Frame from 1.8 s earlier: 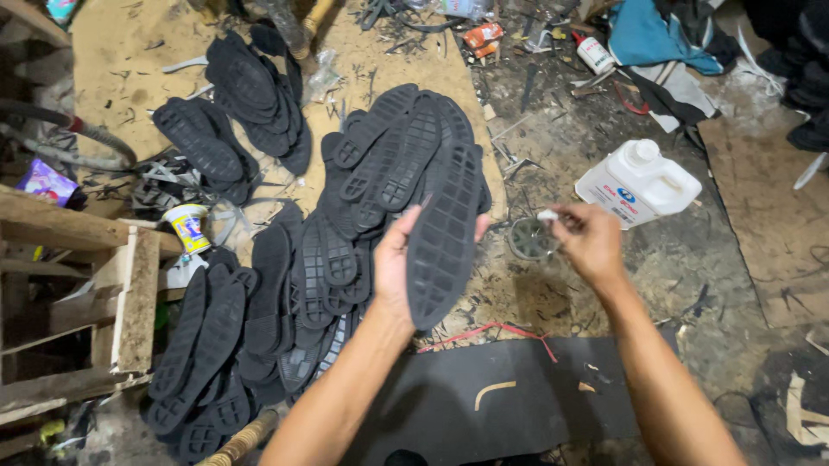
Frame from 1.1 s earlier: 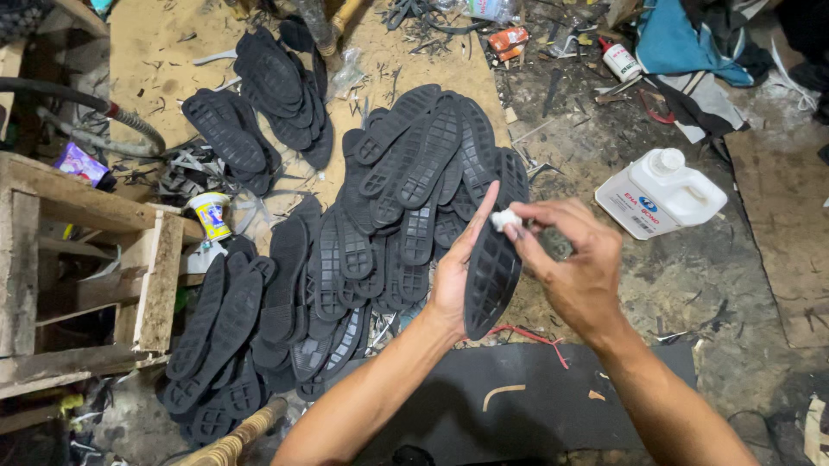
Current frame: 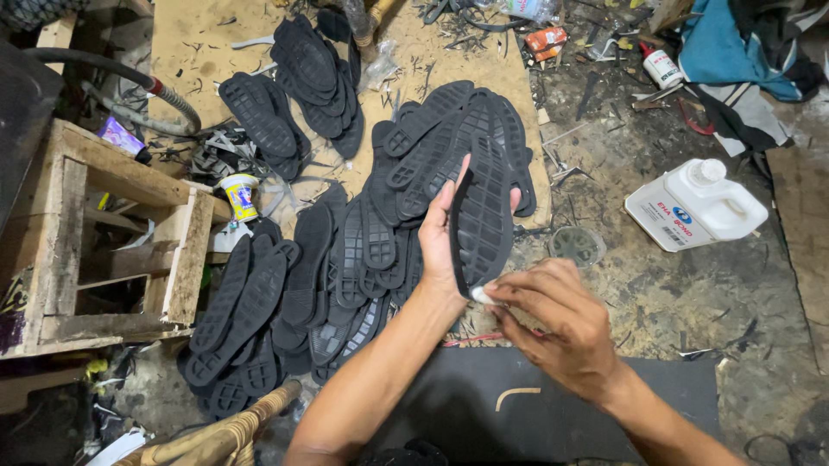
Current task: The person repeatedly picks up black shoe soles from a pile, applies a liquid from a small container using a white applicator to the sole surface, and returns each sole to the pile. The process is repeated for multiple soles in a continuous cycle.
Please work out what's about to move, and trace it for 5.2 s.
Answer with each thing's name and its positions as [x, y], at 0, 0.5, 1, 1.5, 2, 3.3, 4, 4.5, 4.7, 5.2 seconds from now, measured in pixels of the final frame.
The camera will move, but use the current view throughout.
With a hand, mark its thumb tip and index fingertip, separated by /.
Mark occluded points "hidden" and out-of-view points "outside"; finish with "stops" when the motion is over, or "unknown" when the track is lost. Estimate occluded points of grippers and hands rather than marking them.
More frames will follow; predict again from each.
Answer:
small white applicator: [483, 295] [521, 247] [516, 268] [525, 247] [558, 221] [607, 204] [602, 187] [606, 187] [556, 220] [548, 222]
black shoe sole: [482, 214] [486, 213] [482, 234] [491, 247] [505, 251] [517, 260] [529, 273] [531, 275] [527, 272] [523, 272]
left hand: [444, 184]/[469, 154] [451, 181]/[481, 146] [454, 198]/[518, 175] [465, 213]/[524, 178] [459, 227]/[530, 187] [459, 240]/[543, 184] [486, 260]/[571, 200] [489, 255]/[572, 204] [488, 217]/[560, 200] [466, 204]/[551, 201]
right hand: [496, 309]/[494, 289] [524, 260]/[526, 239] [527, 285]/[531, 259] [530, 266]/[536, 243] [563, 236]/[572, 216] [617, 215]/[630, 193] [610, 204]/[622, 181] [611, 204]/[624, 185] [574, 226]/[583, 210] [548, 246]/[560, 227]

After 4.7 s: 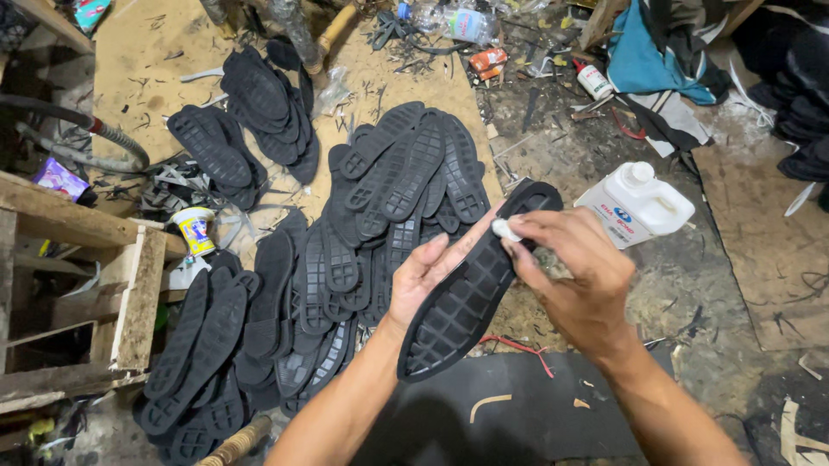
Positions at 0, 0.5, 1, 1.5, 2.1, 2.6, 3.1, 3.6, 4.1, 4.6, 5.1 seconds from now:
small white applicator: [504, 229] [496, 232] [517, 206] [454, 287] [442, 309] [503, 268] [551, 237] [543, 246] [537, 257] [528, 205] [499, 216]
black shoe sole: [471, 282] [472, 282] [466, 277] [444, 265] [424, 267] [277, 82] stops
black shoe sole: [416, 166] [416, 166] [416, 166] [416, 166] [416, 166] [416, 166] [415, 162] [366, 235] [430, 222] [481, 249] [483, 256]
left hand: [441, 232]/[509, 210] [421, 220]/[502, 211] [414, 213]/[494, 203] [397, 206]/[464, 192] [391, 214]/[438, 210] [267, 90]/[287, 100] [429, 211]/[412, 177] [292, 173]/[362, 155] [389, 199]/[442, 183] [463, 230]/[486, 189] [473, 233]/[486, 192]
right hand: [521, 233]/[527, 218] [499, 254]/[507, 235] [524, 226]/[527, 204] [469, 310]/[467, 289] [456, 327]/[450, 303] [511, 282]/[510, 253] [549, 251]/[551, 231] [551, 253]/[549, 237] [541, 264]/[538, 251] [539, 217]/[544, 196] [509, 227]/[515, 203]

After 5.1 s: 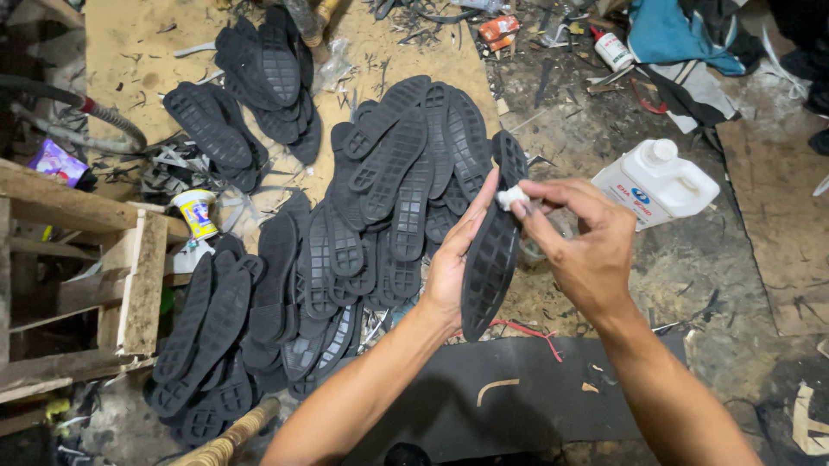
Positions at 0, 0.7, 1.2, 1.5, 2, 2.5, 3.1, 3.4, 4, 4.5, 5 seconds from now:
small white applicator: [510, 198] [450, 297] [454, 286] [457, 285] [502, 231] [493, 252] [513, 221] [547, 225] [510, 245] [556, 198] [580, 170]
black shoe sole: [494, 242] [456, 210] [433, 207] [432, 205] [444, 223] [448, 221] [465, 232] [458, 244] [465, 253] [474, 260] [484, 267]
left hand: [482, 216]/[496, 172] [442, 188]/[450, 149] [407, 174]/[427, 142] [406, 169]/[429, 136] [414, 180]/[466, 164] [417, 193]/[493, 170] [428, 209]/[485, 171] [428, 194]/[487, 153] [428, 236]/[495, 164] [432, 243]/[502, 173] [437, 250]/[516, 176]
right hand: [520, 210]/[527, 185] [468, 308]/[465, 285] [469, 297]/[466, 280] [475, 294]/[470, 274] [514, 250]/[517, 224] [507, 269]/[507, 244] [524, 236]/[526, 215] [552, 237]/[565, 216] [520, 266]/[528, 247] [564, 212]/[568, 195] [590, 186]/[604, 173]

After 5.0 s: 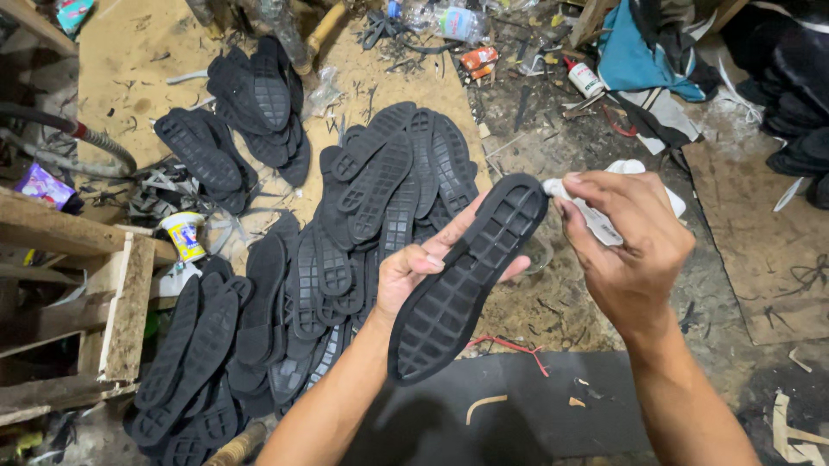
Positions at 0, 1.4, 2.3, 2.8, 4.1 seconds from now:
small white applicator: [556, 189] [521, 210] [465, 267] [491, 213] [482, 283]
black shoe sole: [462, 278] [464, 276] [452, 249] [473, 254] [261, 76]
left hand: [423, 266]/[497, 195] [423, 211]/[496, 192] [413, 200]/[475, 196] [450, 217]/[488, 188] [224, 83]/[261, 68]
right hand: [566, 204]/[577, 191] [531, 230]/[539, 207] [469, 283]/[467, 258] [494, 233]/[494, 218] [495, 300]/[489, 269]

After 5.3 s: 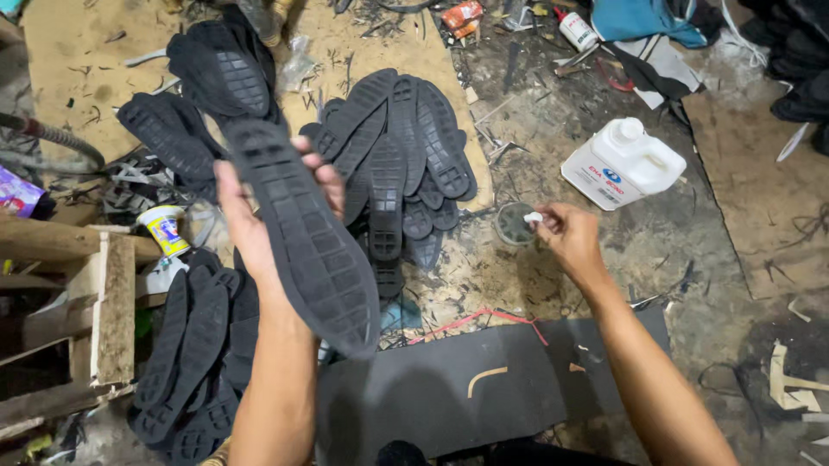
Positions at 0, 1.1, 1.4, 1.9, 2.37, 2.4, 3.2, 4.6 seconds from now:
small white applicator: [534, 217] [497, 174] [498, 172] [446, 245] [429, 273] [426, 277] [408, 313] [446, 282]
black shoe sole: [311, 239] [453, 246] [464, 245] [460, 224] [455, 219] [452, 218] [427, 213] [421, 223]
left hand: [222, 164]/[296, 137] [421, 238]/[466, 176] [428, 234]/[475, 179] [433, 225]/[463, 171] [421, 210]/[447, 152] [420, 208]/[445, 150] [385, 182]/[413, 139] [372, 186]/[438, 150]
right hand: [540, 226]/[539, 208] [504, 185]/[511, 162] [505, 183]/[511, 161] [459, 260]/[463, 234] [443, 290]/[443, 267] [443, 292]/[441, 269] [423, 327]/[418, 306] [464, 294]/[466, 271]

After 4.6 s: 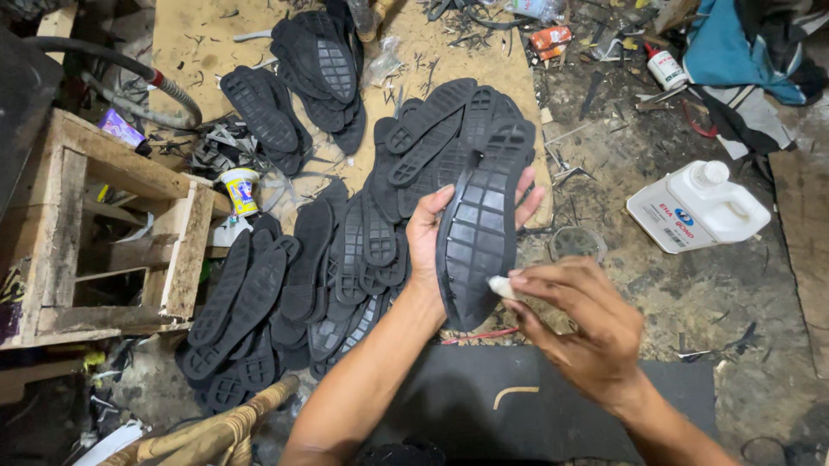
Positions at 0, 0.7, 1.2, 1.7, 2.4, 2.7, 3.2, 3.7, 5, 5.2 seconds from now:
small white applicator: [501, 286] [489, 291] [501, 274] [511, 274] [569, 220] [588, 202] [593, 214] [605, 185] [522, 246] [546, 204]
black shoe sole: [482, 227] [466, 234] [479, 242] [486, 249] [492, 257] [492, 260] [499, 266] [508, 274] [500, 266] [505, 254]
left hand: [446, 183]/[514, 160] [444, 193]/[502, 161] [459, 205]/[509, 156] [461, 226]/[524, 172] [458, 235]/[533, 182] [461, 239]/[540, 177] [465, 246]/[546, 179] [479, 258]/[564, 194] [486, 213]/[538, 185] [480, 209]/[527, 193]
right hand: [516, 301]/[524, 279] [495, 309]/[503, 294] [509, 294]/[515, 275] [525, 291]/[532, 272] [583, 234]/[588, 216] [597, 220]/[607, 200] [607, 219]/[611, 207] [614, 206]/[627, 185] [533, 267]/[540, 244] [551, 222]/[556, 202]

